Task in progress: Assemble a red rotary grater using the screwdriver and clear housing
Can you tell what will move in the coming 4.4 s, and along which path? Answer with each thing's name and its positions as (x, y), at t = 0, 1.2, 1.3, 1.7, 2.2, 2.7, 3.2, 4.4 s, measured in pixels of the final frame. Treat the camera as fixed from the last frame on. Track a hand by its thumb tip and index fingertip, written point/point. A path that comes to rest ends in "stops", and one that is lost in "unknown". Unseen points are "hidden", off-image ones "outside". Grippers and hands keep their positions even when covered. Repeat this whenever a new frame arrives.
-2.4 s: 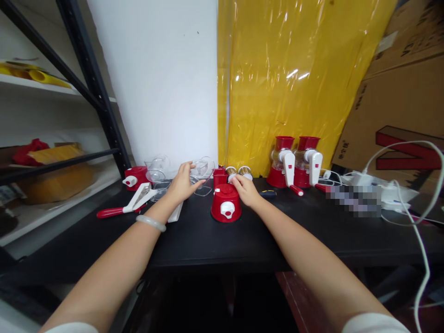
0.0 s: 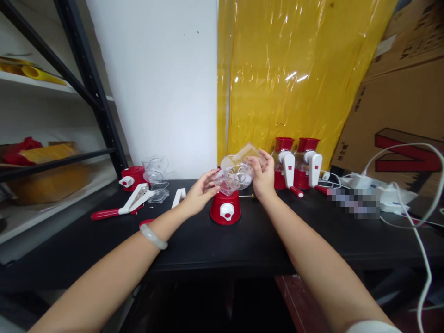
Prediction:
clear plastic grater housing: (237, 171) (229, 171) stops
left hand: (221, 188)/(220, 172) (225, 202)/(222, 187) (225, 202)/(220, 186) (225, 198)/(220, 186) (225, 198)/(219, 188) (225, 198)/(219, 187) (226, 199)/(223, 187) (229, 202)/(228, 182)
right hand: (254, 158)/(259, 150) (234, 173)/(239, 152) (231, 177)/(237, 154) (224, 184)/(237, 155) (227, 184)/(239, 154) (229, 184)/(237, 156) (224, 185)/(240, 155) (235, 173)/(240, 158)

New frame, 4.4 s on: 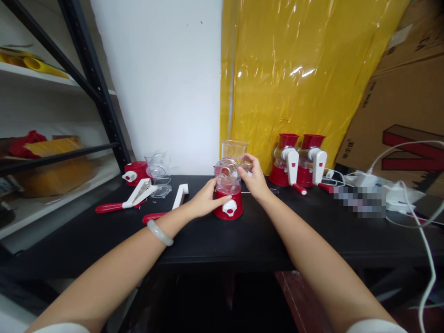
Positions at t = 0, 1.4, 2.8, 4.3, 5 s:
left hand: (231, 197)/(230, 178) (230, 194)/(219, 183) (233, 196)/(225, 185) (231, 192)/(229, 175) (219, 186)/(219, 173)
right hand: (238, 169)/(243, 154) (239, 173)/(246, 155) (222, 181)/(244, 155) (242, 183)/(245, 160) (242, 168)/(254, 167)

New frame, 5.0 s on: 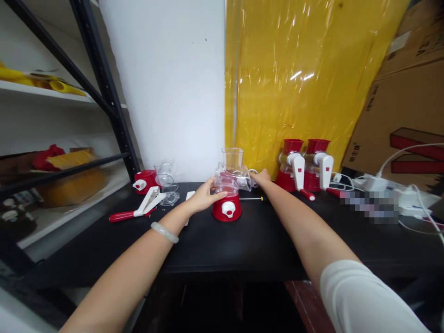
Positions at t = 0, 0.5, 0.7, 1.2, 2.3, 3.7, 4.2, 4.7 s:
metal grating drum with white ends: (253, 178) (255, 168) (260, 166) (261, 170) (245, 178) hidden (237, 177) (237, 177)
left hand: (228, 193)/(226, 180) (228, 194)/(227, 180) (229, 193)/(225, 179) (227, 196)/(214, 169) (223, 186)/(219, 177) (220, 181)/(217, 177) stops
right hand: (247, 174)/(260, 172) (254, 167)/(257, 167) (256, 165)/(264, 162) (267, 161)/(263, 165) (254, 173)/(246, 176) unknown

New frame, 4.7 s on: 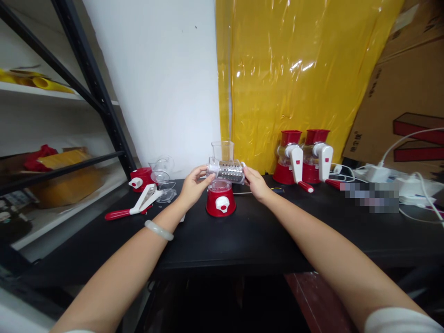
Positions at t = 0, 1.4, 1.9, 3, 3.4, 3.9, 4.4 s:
white crank handle with red grip: (182, 218) (182, 218) (182, 218) (181, 209) (186, 203) (195, 179) (197, 178)
left hand: (214, 176)/(211, 169) (215, 176)/(210, 171) (205, 168)/(205, 170) (194, 189)/(179, 188) (197, 193)/(192, 193) (200, 176)/(197, 169) (201, 179)/(198, 171)
right hand: (244, 167)/(241, 176) (231, 178)/(229, 178) (232, 178)/(230, 180) (235, 176)/(235, 173) (234, 177)/(235, 175) (231, 177)/(235, 177) (229, 178)/(234, 178)

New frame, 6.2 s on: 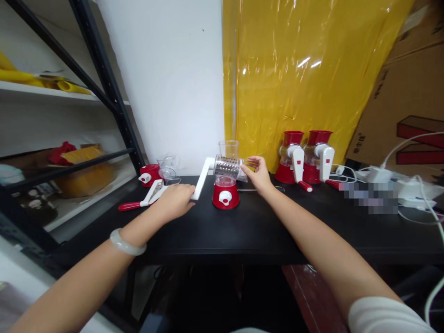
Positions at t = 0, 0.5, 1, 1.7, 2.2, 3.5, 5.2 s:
white crank handle with red grip: (201, 180) (207, 151) (205, 154) (200, 164) (203, 154) (202, 152) (198, 176)
left hand: (192, 204)/(193, 200) (197, 137)/(202, 135) (199, 144)/(201, 144) (191, 165)/(193, 161) (193, 146)/(197, 138) (194, 142)/(196, 139) (195, 189)/(191, 187)
right hand: (242, 166)/(249, 159) (242, 164)/(240, 160) (240, 165)/(239, 159) (240, 167)/(239, 162) stops

